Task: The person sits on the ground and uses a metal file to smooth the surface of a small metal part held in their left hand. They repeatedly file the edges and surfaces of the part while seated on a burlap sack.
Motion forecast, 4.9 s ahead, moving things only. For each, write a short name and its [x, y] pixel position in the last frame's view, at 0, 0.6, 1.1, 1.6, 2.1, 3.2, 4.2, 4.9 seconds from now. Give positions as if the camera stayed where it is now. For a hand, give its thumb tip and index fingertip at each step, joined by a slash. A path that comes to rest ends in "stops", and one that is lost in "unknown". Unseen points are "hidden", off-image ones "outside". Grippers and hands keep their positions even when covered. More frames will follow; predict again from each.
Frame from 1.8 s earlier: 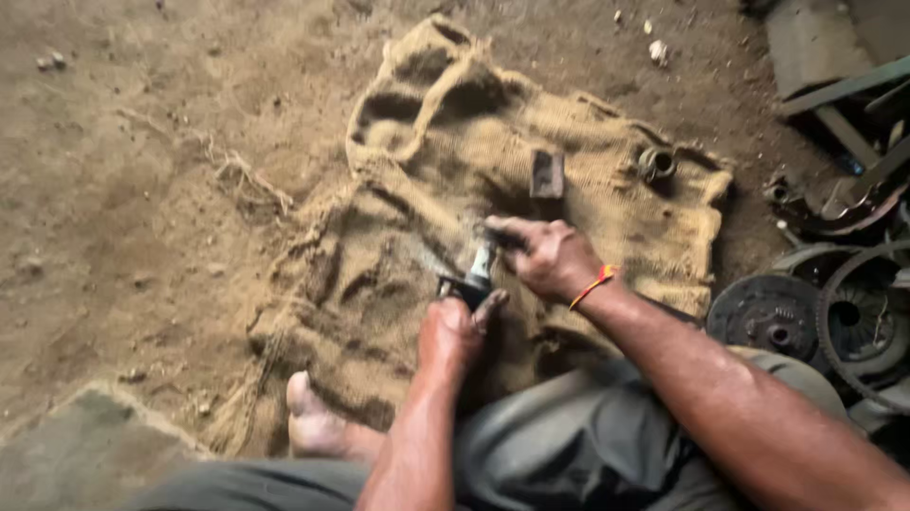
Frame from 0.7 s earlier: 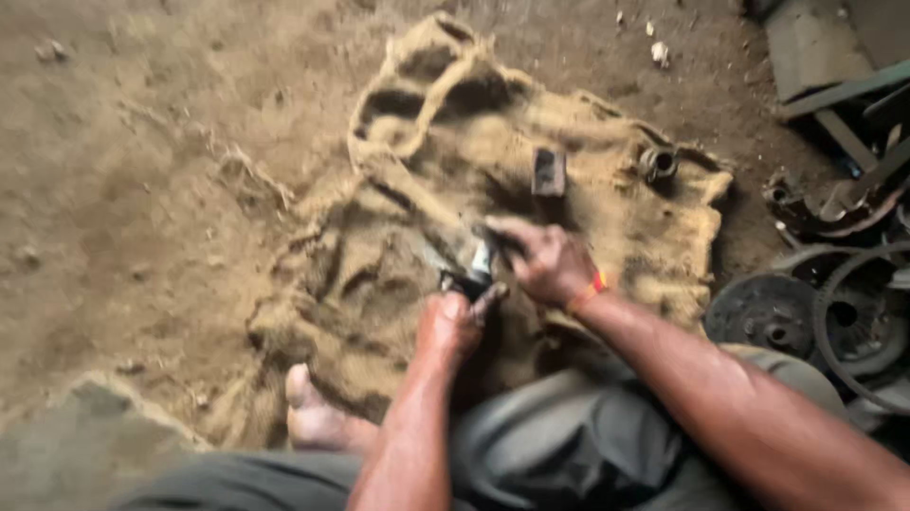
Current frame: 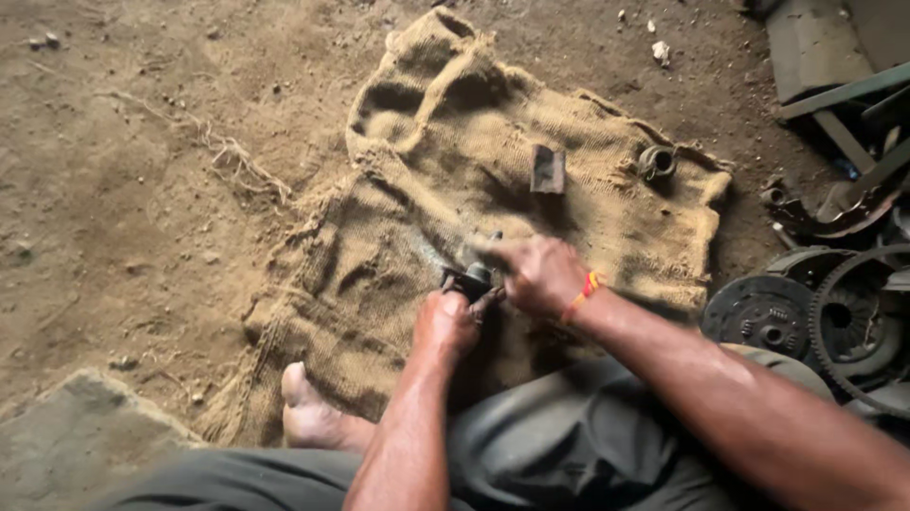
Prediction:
small silver and black metal part: [473, 278] [474, 278] [464, 270] [462, 275] [468, 277] [468, 254] [451, 263] [452, 262]
long flat dark metal file blade: [498, 260] [506, 263] [495, 243] [497, 266] [506, 246] [539, 190] [476, 226] [472, 223]
left hand: [470, 314]/[464, 311] [474, 316]/[464, 312] [481, 295]/[456, 309] [488, 285]/[463, 295] [487, 286]/[453, 322] [491, 274]/[451, 292] [482, 279]/[440, 285] [459, 293]/[443, 284]
right hand: [511, 278]/[479, 247] [519, 276]/[488, 250] [515, 255]/[493, 234] [506, 266]/[474, 238] [513, 257]/[481, 224] [543, 215]/[536, 184] [480, 235]/[464, 201] [483, 237]/[464, 203]

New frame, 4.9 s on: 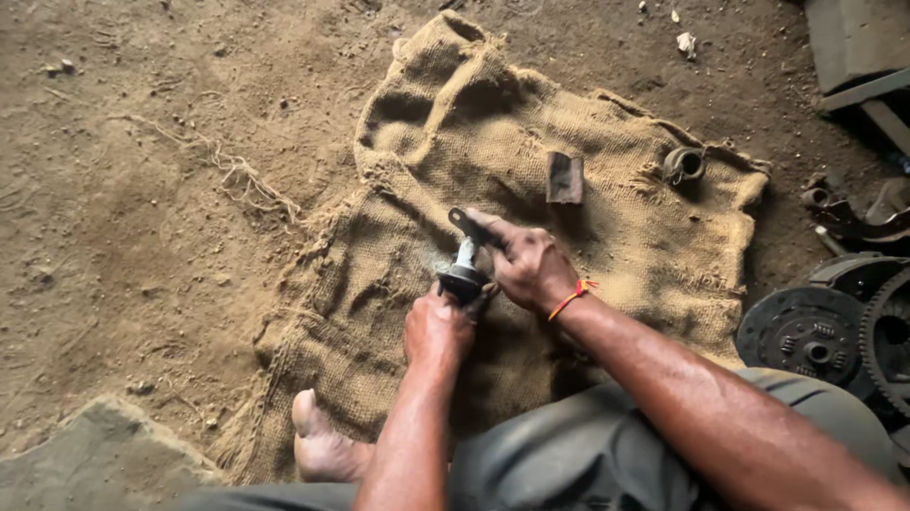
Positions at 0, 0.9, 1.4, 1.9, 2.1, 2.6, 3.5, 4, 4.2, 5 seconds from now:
long flat dark metal file blade: [481, 234] [491, 259] [492, 258] [479, 263] [476, 238] [471, 257] [494, 250] [492, 248] [499, 244] [489, 251]
left hand: [469, 305]/[453, 295] [465, 307]/[458, 290] [461, 307]/[459, 288] [465, 305]/[454, 286] [464, 300]/[452, 288] [452, 297]/[450, 286] [470, 313]/[450, 306] [481, 307]/[457, 306] [487, 289]/[477, 293] [460, 275]/[462, 321]
right hand: [493, 249]/[472, 213] [500, 266]/[470, 230] [504, 271]/[474, 231] [502, 275]/[472, 242] [488, 246]/[461, 214] [472, 265]/[458, 235] [490, 267]/[466, 232] [509, 284]/[479, 247] [503, 253]/[486, 213] [493, 266]/[476, 230]

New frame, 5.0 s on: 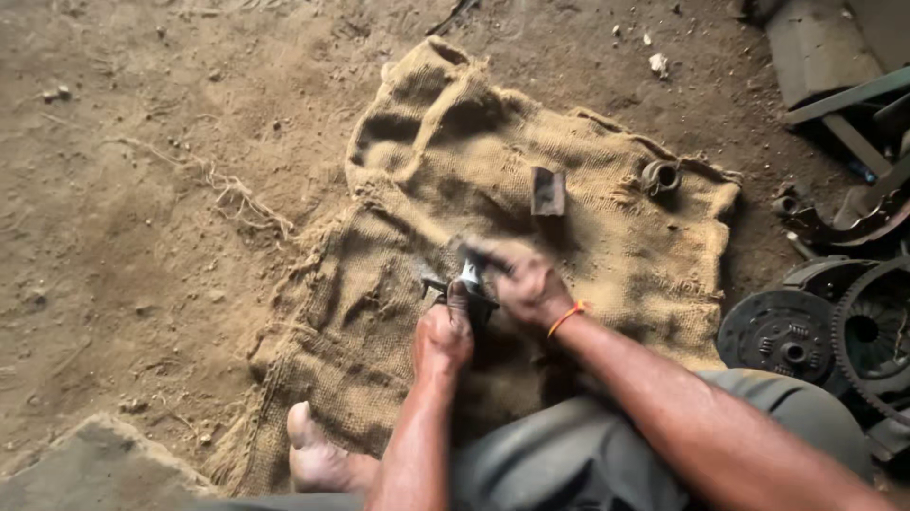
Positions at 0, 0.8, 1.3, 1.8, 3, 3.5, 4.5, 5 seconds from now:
small silver and black metal part: [466, 284] [471, 283] [465, 279] [463, 282] [459, 287] [456, 286] [469, 283] [451, 272]
left hand: [458, 283]/[460, 329] [459, 281]/[460, 316] [448, 276]/[450, 313] [440, 271]/[453, 303] [430, 269]/[455, 308] [426, 268]/[439, 305] [490, 297]/[427, 275] [483, 272]/[428, 283]
right hand: [491, 273]/[473, 239] [501, 269]/[476, 234] [509, 263]/[489, 231] [501, 282]/[470, 246] [497, 282]/[466, 254] [487, 283]/[468, 253] [507, 257]/[498, 242] [499, 263]/[482, 228]

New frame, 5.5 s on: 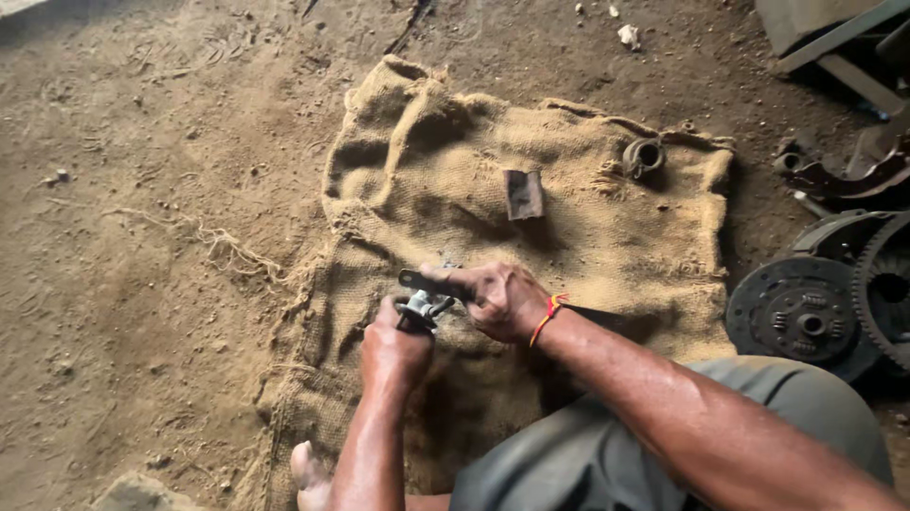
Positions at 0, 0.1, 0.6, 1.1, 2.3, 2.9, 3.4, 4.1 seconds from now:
small silver and black metal part: [419, 308] [421, 304] [419, 303] [431, 298] [426, 295] [428, 291] [420, 294] [406, 286]
long flat dark metal file blade: [452, 290] [454, 275] [456, 272] [462, 284] [456, 278] [458, 278] [459, 276] [440, 258]
right hand: [476, 293]/[426, 270] [475, 283]/[435, 253] [473, 283]/[437, 254] [481, 288]/[436, 266] [469, 287]/[425, 264] [468, 280]/[434, 254] [470, 281]/[434, 261] [455, 273]/[453, 265]

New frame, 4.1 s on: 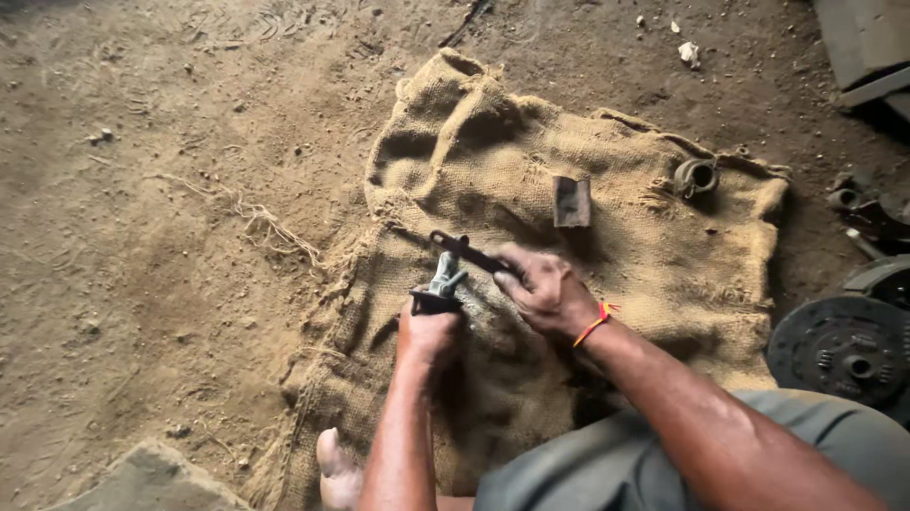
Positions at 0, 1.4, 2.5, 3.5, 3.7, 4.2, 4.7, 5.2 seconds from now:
small silver and black metal part: [442, 284] [457, 280] [451, 287] [468, 283] [465, 295] [458, 292] [462, 286] [460, 295]
long flat dark metal file blade: [483, 260] [456, 247] [476, 263] [491, 274] [462, 277] [562, 209] [592, 128] [541, 115]
right hand: [497, 276]/[496, 267] [476, 269]/[477, 261] [494, 275]/[497, 262] [494, 288]/[495, 272] [495, 298]/[493, 282] [537, 234]/[547, 191] [505, 228]/[508, 221] [478, 218]/[482, 213]

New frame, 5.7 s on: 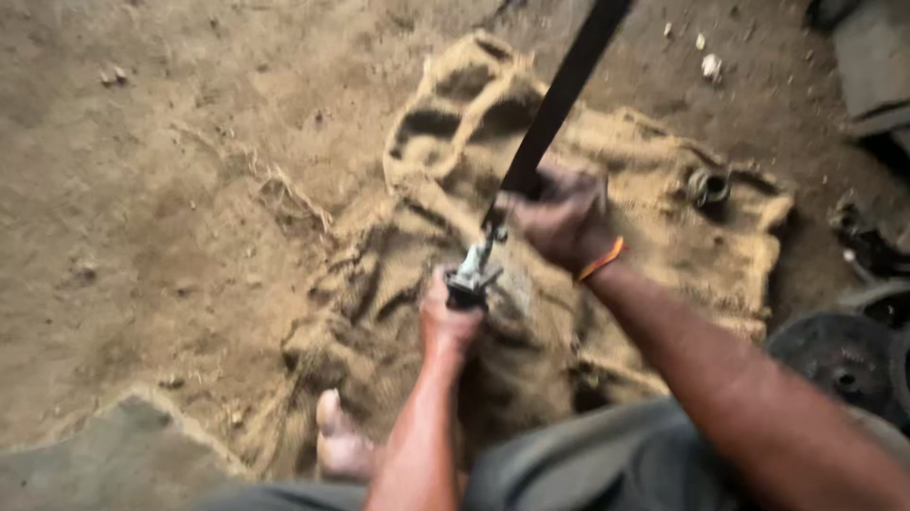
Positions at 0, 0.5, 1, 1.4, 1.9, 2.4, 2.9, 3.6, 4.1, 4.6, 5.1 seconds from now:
long flat dark metal file blade: [560, 99] [541, 127] [552, 101] [498, 117] [499, 118] [558, 182] [501, 240] [512, 266] [507, 264] [469, 210] [462, 210]
left hand: [478, 296]/[457, 271] [476, 300]/[457, 266] [474, 299]/[454, 271] [476, 293]/[454, 264] [472, 301]/[454, 274] [468, 301]/[456, 276] [474, 308]/[467, 275] [469, 308]/[461, 278] [470, 303]/[460, 279] [466, 309]/[456, 276] [462, 309]/[459, 283]
right hand: [497, 190]/[502, 190] [490, 210]/[498, 202] [486, 200]/[490, 193] [479, 202]/[480, 185] [478, 208]/[479, 195] [565, 268]/[557, 253] [536, 267]/[537, 272] [519, 270]/[524, 268] [515, 275]/[512, 260] [516, 257]/[512, 250] [511, 248]/[511, 246]

